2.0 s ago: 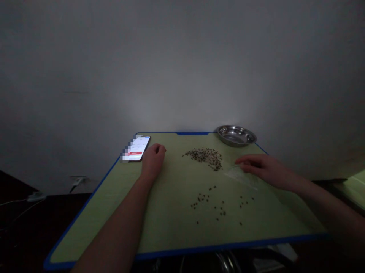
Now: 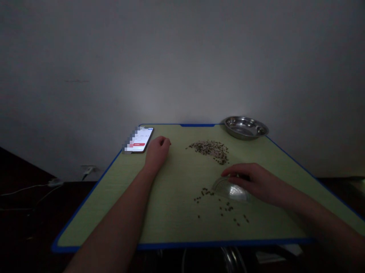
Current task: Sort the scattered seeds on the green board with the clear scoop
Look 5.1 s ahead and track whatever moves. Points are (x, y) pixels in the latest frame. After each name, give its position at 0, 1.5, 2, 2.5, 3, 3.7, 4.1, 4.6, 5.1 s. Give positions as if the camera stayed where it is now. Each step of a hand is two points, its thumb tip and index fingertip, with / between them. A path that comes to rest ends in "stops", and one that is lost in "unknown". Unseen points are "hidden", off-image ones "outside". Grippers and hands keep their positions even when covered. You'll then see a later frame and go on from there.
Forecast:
clear semicircular plastic scoop: (232, 189) (228, 181) (221, 188) (220, 187) (221, 187) (222, 192) (223, 195) (221, 199) (226, 191)
right hand: (228, 179)/(220, 178) (226, 171)/(219, 169) (221, 178)/(213, 177) (220, 176)/(212, 175) (219, 177)/(211, 176) (220, 180)/(212, 179) (221, 183)/(213, 183) (221, 188)/(211, 186) (228, 181)/(219, 179)

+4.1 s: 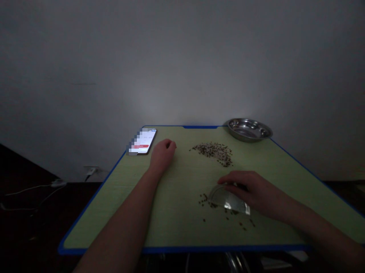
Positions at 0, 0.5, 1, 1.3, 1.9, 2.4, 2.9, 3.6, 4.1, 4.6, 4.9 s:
clear semicircular plastic scoop: (229, 198) (227, 202) (231, 194) (228, 196) (226, 178) (227, 198) (223, 187) (228, 184) (227, 187) (231, 180) (233, 191)
right hand: (226, 186)/(218, 185) (226, 190)/(216, 188) (233, 184)/(224, 181) (228, 184)/(220, 181) (227, 170)/(220, 167) (226, 186)/(217, 186) (226, 175)/(218, 174) (229, 173)/(222, 171) (229, 177)/(220, 175) (231, 170)/(224, 168) (233, 180)/(225, 178)

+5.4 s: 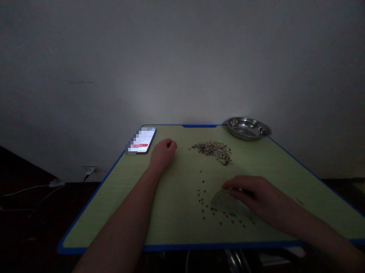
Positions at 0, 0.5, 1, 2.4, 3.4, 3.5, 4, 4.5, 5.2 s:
clear semicircular plastic scoop: (231, 204) (235, 196) (235, 187) (239, 187) (245, 183) (242, 183) (229, 182) (223, 174) (226, 162)
right hand: (229, 191)/(221, 191) (236, 184)/(228, 182) (235, 177)/(227, 175) (240, 177)/(231, 176) (247, 174)/(239, 171) (244, 174)/(237, 171) (232, 170)/(223, 168) (222, 165)/(215, 162) (226, 153)/(221, 153)

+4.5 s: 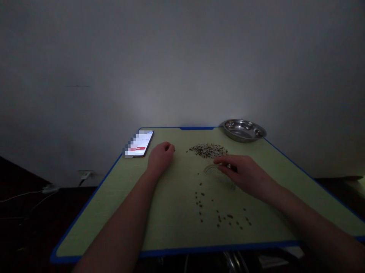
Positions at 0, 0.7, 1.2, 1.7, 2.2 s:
clear semicircular plastic scoop: (220, 175) (223, 163) (219, 164) (213, 151) (212, 152)
right hand: (218, 166)/(212, 164) (222, 155)/(217, 155) (220, 157)/(216, 158) (213, 146)/(211, 146) (213, 146)/(208, 145)

